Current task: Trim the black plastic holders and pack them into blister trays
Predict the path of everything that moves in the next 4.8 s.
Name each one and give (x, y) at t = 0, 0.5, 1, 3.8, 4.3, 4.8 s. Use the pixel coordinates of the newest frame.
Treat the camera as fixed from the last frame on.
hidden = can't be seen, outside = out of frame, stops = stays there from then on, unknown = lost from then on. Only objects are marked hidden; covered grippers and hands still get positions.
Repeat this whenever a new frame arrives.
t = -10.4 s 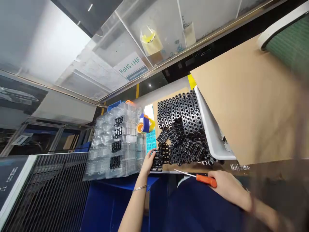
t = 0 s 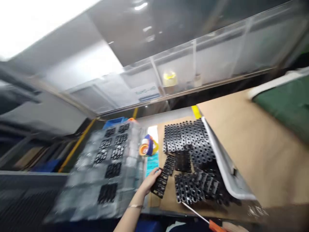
orange-handled trimming tool: hidden hidden (195, 206) hidden hidden (222, 228)
black plastic holder: hidden hidden hidden (88, 196) (82, 200) (91, 196)

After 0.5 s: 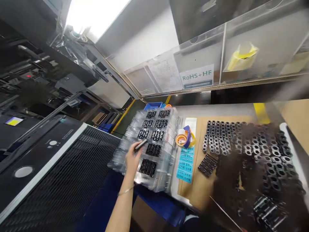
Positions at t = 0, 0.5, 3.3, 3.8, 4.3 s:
orange-handled trimming tool: hidden (246, 229) hidden hidden outside
black plastic holder: hidden hidden (134, 160) (131, 161) (141, 164)

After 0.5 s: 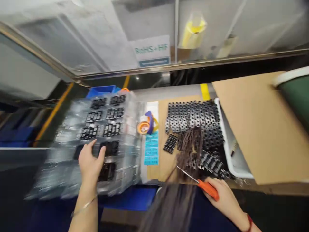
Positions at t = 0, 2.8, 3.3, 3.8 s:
orange-handled trimming tool: (200, 184) hidden hidden (225, 203)
black plastic holder: hidden (79, 174) (72, 178) (86, 179)

